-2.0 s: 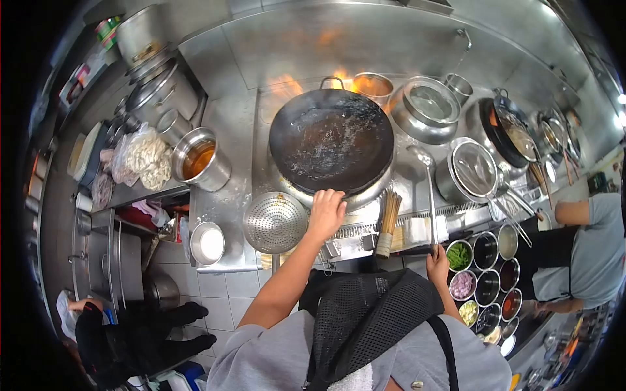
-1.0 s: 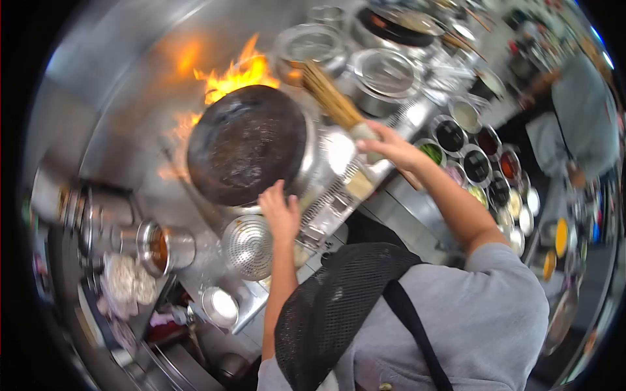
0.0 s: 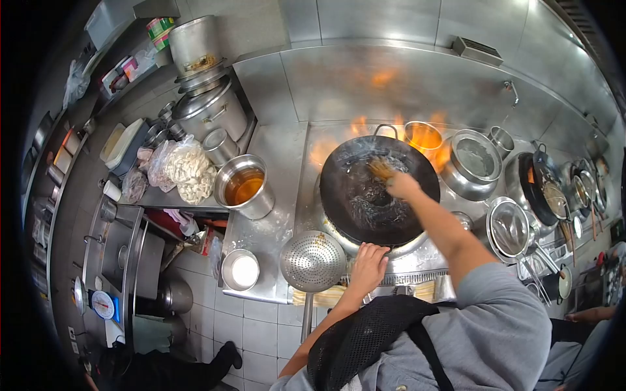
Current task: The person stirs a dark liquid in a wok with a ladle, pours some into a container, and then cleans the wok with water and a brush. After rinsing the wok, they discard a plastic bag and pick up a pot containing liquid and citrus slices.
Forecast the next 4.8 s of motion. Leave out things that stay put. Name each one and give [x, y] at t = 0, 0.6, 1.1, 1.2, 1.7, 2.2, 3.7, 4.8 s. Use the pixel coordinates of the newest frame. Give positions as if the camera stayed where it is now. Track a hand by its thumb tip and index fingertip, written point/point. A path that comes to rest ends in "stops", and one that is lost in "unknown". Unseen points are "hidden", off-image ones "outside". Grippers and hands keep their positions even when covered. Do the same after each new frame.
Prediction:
black wok: [379, 190] [380, 190] [387, 197] [387, 197] [391, 207] [391, 227] [373, 193] [376, 193]
bamboo wok brush: [384, 172] [394, 171] [447, 207] [476, 196] [427, 296] [451, 302] [437, 265] [435, 266]
left hand: [387, 257]/[388, 246] [387, 257]/[388, 246] [365, 250]/[379, 251] [361, 243]/[373, 245] [344, 235]/[342, 252] [351, 263]/[353, 281] [348, 230]/[351, 243] [428, 321]/[432, 306]
right hand: [389, 189]/[391, 188] [404, 189]/[404, 185] [460, 222]/[458, 208] [483, 219]/[485, 202] [423, 321]/[439, 307] [463, 328]/[464, 310] [429, 294]/[439, 278] [431, 382]/[434, 378]

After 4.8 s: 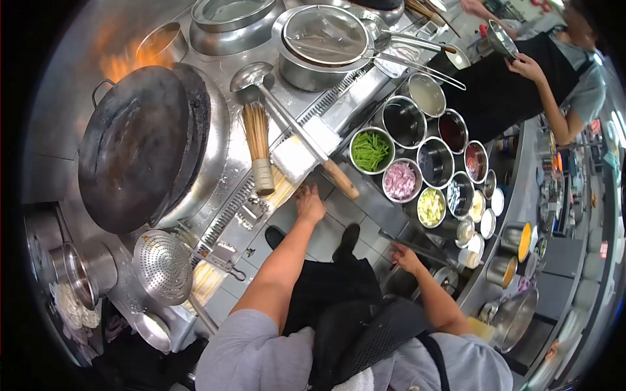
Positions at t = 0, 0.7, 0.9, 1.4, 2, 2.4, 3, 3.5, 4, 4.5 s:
square metal oil tin: hidden hidden hidden hidden [366, 204] [361, 210] [362, 211] [292, 298] [226, 370] [187, 369]
left hand: [322, 200]/[312, 181] [386, 188]/[381, 179] [373, 176]/[366, 166] [306, 233]/[298, 227] [369, 215]/[367, 202] [391, 209]/[386, 201] [373, 215]/[365, 211] [300, 308]/[292, 309] [226, 382]/[225, 383] [182, 376]/[182, 377]
right hand: [393, 250]/[392, 242] [424, 208]/[421, 207] [414, 197]/[410, 196] [389, 181]/[385, 180] [393, 215]/[392, 212] [389, 222]/[385, 219] [373, 237]/[371, 234] [365, 275]/[363, 268] [263, 336]/[260, 329] [217, 345]/[216, 337]

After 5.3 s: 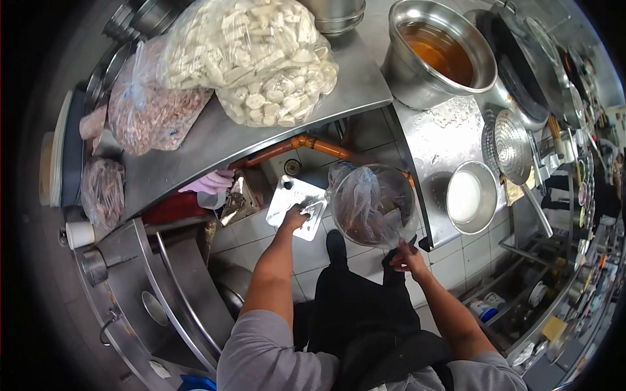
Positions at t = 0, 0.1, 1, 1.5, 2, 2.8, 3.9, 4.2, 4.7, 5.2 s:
clear plastic bag: [370, 203] [371, 203] [394, 270] [435, 313] [498, 357] [468, 390] hidden hidden [443, 233] [443, 233]
steel pot of citrus liquid: [376, 207] [376, 207] [376, 207] [376, 207] [376, 207] [376, 207] [376, 207] [376, 207] [369, 206] [357, 208]
left hand: [311, 210]/[304, 200] [321, 193]/[314, 182] [388, 294]/[391, 293] [429, 320]/[436, 313] [483, 383]/[489, 381] [439, 311]/[438, 305] [400, 299]/[395, 292] [348, 248]/[348, 249] [340, 159]/[332, 164] [338, 154]/[332, 162]
right hand: [401, 240]/[398, 246] [401, 234]/[398, 244] [403, 281]/[394, 283] [439, 325]/[437, 322] [482, 381]/[489, 376] outside [486, 365]/[487, 361] [474, 302]/[472, 297] [403, 235]/[401, 231] [406, 230]/[403, 224]

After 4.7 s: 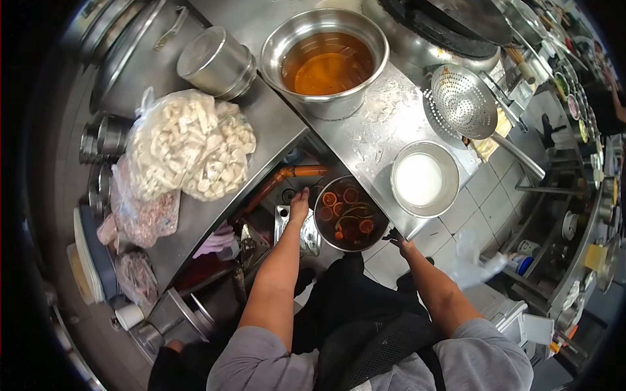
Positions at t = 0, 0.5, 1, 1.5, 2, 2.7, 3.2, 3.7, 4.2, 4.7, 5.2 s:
clear plastic bag: [474, 259] [474, 259] [474, 259] [435, 195] [518, 291] [515, 342] [513, 342] [510, 342] stops
steel pot of citrus liquid: [351, 213] [342, 218] [340, 214] [340, 214] [340, 214] [340, 214] [340, 214] [347, 215] [336, 217] [373, 237] [472, 277]
left hand: [306, 185]/[305, 190] [307, 179]/[307, 187] [421, 256]/[421, 246] [419, 217]/[419, 206] [482, 310]/[485, 306] [458, 302]/[454, 295] [374, 297]/[370, 299] [301, 196]/[302, 194] [311, 178]/[318, 183] [340, 213]/[346, 213] [463, 241]/[461, 252]
right hand: [394, 227]/[393, 223] [395, 222]/[392, 217] [436, 274]/[430, 272] [448, 284]/[444, 281] [498, 292]/[499, 286] [509, 338]/[507, 340] [478, 295]/[476, 289] [389, 231]/[391, 226] [396, 215]/[389, 214] [429, 234]/[419, 235] [512, 285]/[497, 285]

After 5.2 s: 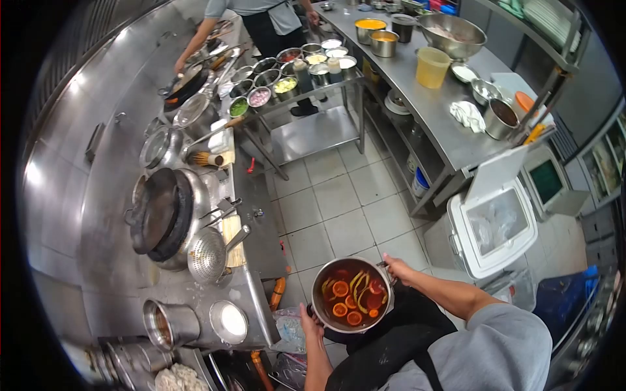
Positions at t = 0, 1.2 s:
steel pot of citrus liquid: [352, 294] [360, 102]
left hand: [297, 303]/[311, 304] [310, 95]/[317, 98]
right hand: [382, 251]/[379, 265] [403, 68]/[395, 80]

